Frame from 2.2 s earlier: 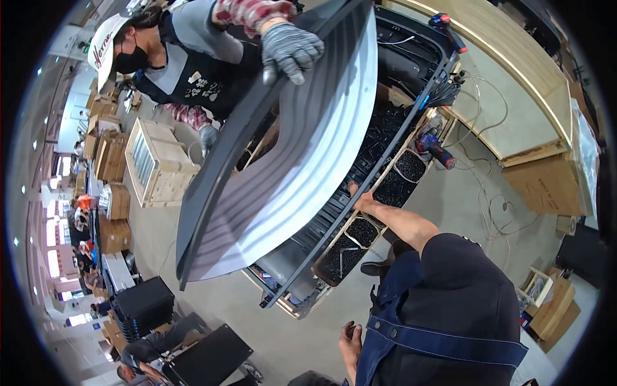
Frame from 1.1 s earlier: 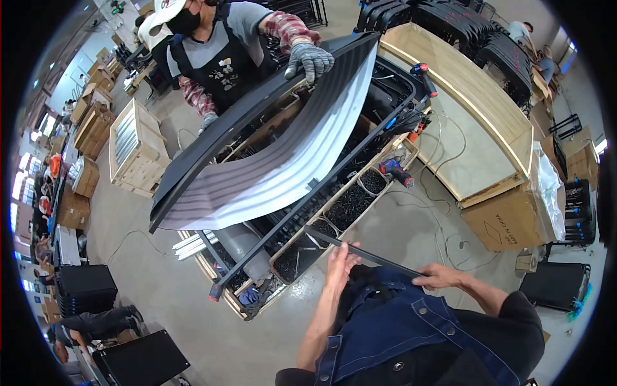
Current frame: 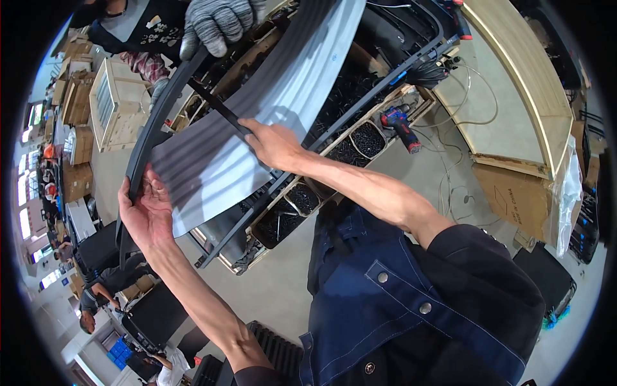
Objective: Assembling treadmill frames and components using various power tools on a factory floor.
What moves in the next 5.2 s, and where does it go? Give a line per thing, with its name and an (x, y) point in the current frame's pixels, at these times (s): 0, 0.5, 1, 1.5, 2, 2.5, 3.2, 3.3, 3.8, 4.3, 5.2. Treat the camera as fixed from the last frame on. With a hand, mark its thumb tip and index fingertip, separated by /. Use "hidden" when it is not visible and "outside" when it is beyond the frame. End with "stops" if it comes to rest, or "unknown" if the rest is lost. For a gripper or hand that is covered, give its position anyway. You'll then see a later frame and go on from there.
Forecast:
black treadmill deck with belt: (227, 121) (243, 104) (245, 88) (245, 91) (247, 110) (249, 108) (269, 93) (251, 107) stops
black support bar: (227, 114) (270, 155) hidden hidden hidden hidden hidden hidden hidden hidden hidden
black pneumatic screwdriver: hidden hidden hidden hidden hidden hidden hidden hidden (457, 51) (448, 78) (532, 82)
left hand: (124, 181)/(138, 166) (196, 191)/(208, 187) (220, 189)/(232, 188) (221, 208)/(230, 203) (224, 228)/(232, 228) (227, 239)/(243, 223) (213, 232)/(220, 213) (214, 227)/(222, 210) (205, 234)/(218, 227) (312, 243)/(327, 249) (292, 221)/(292, 224)
right hand: (249, 138)/(245, 123) (256, 151)/(254, 138) (271, 143)/(270, 137) (390, 19)/(393, 28) (404, 50)/(410, 54) (413, 70)/(423, 64) (405, 74)/(417, 67) (410, 77)/(413, 67) (449, 80)/(449, 73) (446, 80)/(453, 76) (544, 77)/(535, 73)

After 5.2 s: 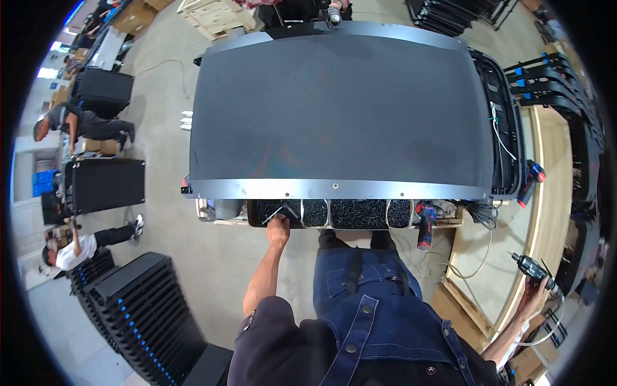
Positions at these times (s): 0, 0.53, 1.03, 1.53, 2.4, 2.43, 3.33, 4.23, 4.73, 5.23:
black pneumatic screwdriver: (535, 271) (477, 282) (418, 233) (432, 209) (336, 169) (338, 168) (352, 188) stops
small silver wrench: (291, 210) (291, 210) (291, 210) (291, 210) (291, 210) (291, 210) (291, 210) (314, 286) (322, 271) (330, 257)
left hand: (288, 216)/(285, 218) (296, 220)/(296, 216) (337, 247)/(344, 237) (360, 233)/(355, 227) (281, 183)/(292, 182) (280, 183)/(291, 182) (282, 215)/(286, 200) (302, 249)/(310, 250) (324, 257)/(323, 244) (328, 214)/(330, 219)
right hand: (546, 277)/(543, 270) (491, 274)/(493, 254) (434, 221)/(441, 193) (437, 196)/(442, 176) (312, 196)/(310, 169) (314, 196)/(312, 168) (323, 222)/(324, 214) (322, 237)/(320, 230) (333, 258)/(333, 250) (355, 215)/(365, 187)

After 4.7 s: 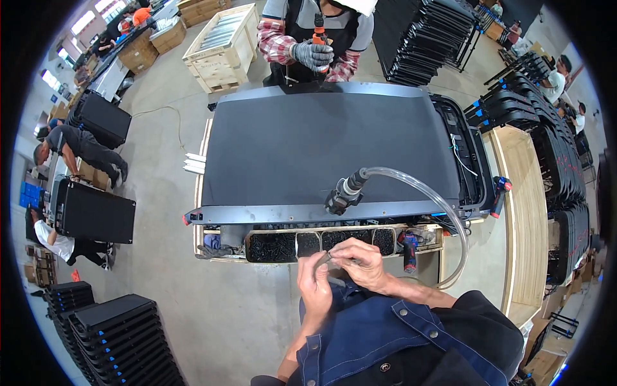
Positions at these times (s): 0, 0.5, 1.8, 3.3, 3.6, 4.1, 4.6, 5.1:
black pneumatic screwdriver: (345, 193) (345, 193) (355, 191) (444, 263) (495, 265) (477, 233) (478, 226) (478, 226)
small silver wrench: (321, 290) (327, 278) (336, 245) hidden hidden hidden hidden hidden
left hand: (327, 262)/(324, 254) (323, 239)/(324, 244) (332, 206)/(336, 207) (329, 211)/(335, 213) (304, 220)/(310, 221) (324, 284)/(324, 284) (348, 274)/(343, 279) (334, 256)/(330, 255)
right hand: (334, 263)/(334, 255) (349, 227)/(355, 203) (328, 210)/(336, 191) (448, 246)/(451, 246) (487, 259)/(493, 262) (472, 233)/(478, 234) (442, 252)/(451, 248) (446, 239)/(449, 237)

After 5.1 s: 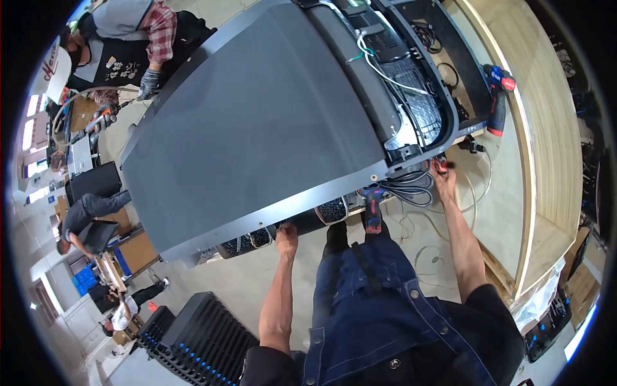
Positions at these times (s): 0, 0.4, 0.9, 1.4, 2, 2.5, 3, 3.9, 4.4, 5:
orange pneumatic screwdriver: (442, 166) (473, 225) (451, 253) (441, 340) (384, 323) (374, 303) (379, 275) (445, 246) (464, 245) (415, 185)
handful of small black screws: hidden hidden (296, 218) (287, 220) (304, 200) (291, 227) (303, 247) (346, 241) (367, 224) (381, 201)
left hand: (295, 225)/(293, 223) (308, 211)/(293, 203) (297, 217)/(299, 208) (283, 213)/(286, 215) (315, 205)/(307, 202) (295, 223)/(300, 220) (296, 242)/(302, 236) (336, 236)/(346, 234) (356, 212)/(367, 214) (376, 187)/(387, 188)
right hand: (431, 170)/(436, 163) (477, 231)/(477, 218) (468, 247)/(461, 239) (426, 344)/(455, 316) (357, 321)/(384, 302) (343, 304)/(368, 270) (354, 283)/(366, 237) (432, 249)/(445, 210) (436, 249)/(465, 208) (361, 198)/(371, 166)

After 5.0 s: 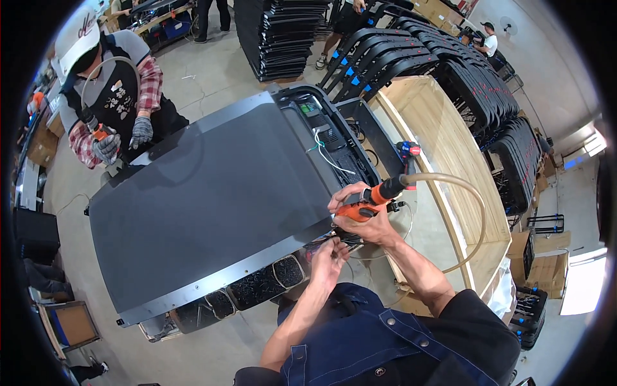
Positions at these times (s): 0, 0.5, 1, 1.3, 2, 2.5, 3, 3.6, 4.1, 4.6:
orange pneumatic screwdriver: (366, 205) (361, 206) (380, 232) (368, 244) (306, 283) (269, 280) (254, 268) (248, 266) (246, 305) (188, 327)
handful of small black screws: (336, 248) (327, 271) (303, 277) (297, 282) (258, 279) (269, 274) (257, 301) (241, 311) (224, 318) (189, 322)
left hand: (331, 238)/(339, 238) (326, 265)/(330, 259) (295, 272)/(301, 270) (288, 277)/(296, 276) (249, 276)/(259, 273) (256, 265)/(268, 264) (254, 298)/(268, 301) (238, 307)/(251, 304) (210, 317)/(221, 312) (179, 319)/(188, 319)
right hand: (335, 222)/(340, 198) (333, 226)/(335, 208) (369, 244)/(366, 213) (356, 252)/(357, 224) (275, 290)/(291, 260) (245, 282)/(246, 261) (234, 280)/(229, 260) (230, 286)/(226, 265) (235, 315)/(232, 284) (179, 332)/(178, 307)

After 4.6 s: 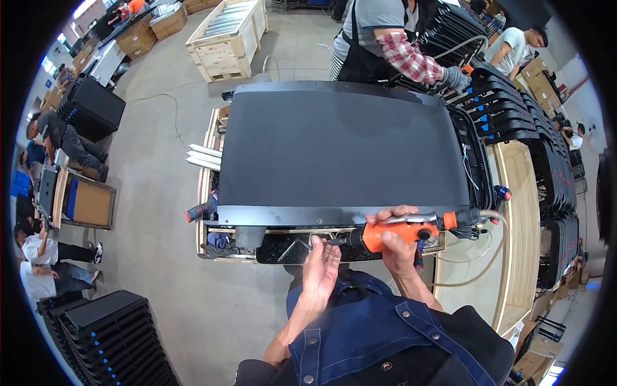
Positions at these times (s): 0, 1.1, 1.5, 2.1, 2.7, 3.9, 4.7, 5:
orange pneumatic screwdriver: (403, 232) (354, 213) (349, 213) (361, 210) (324, 209) (214, 205) (329, 239) (424, 288)
handful of small black screws: (323, 245) (332, 235) (323, 257) (300, 258) (267, 251) (273, 249) hidden hidden
left hand: (312, 239)/(323, 242) (324, 226)/(334, 226) (326, 254)/(334, 252) (296, 258)/(304, 252) (266, 249)/(267, 245) (269, 241)/(280, 245) (270, 279)/(279, 279) (288, 270)/(294, 272)
right hand: (385, 236)/(397, 211) (325, 211)/(341, 191) (319, 219)/(328, 202) (341, 221)/(349, 189) (312, 205)/(319, 188) (204, 223)/(197, 205) (305, 247)/(315, 232) (421, 277)/(425, 281)

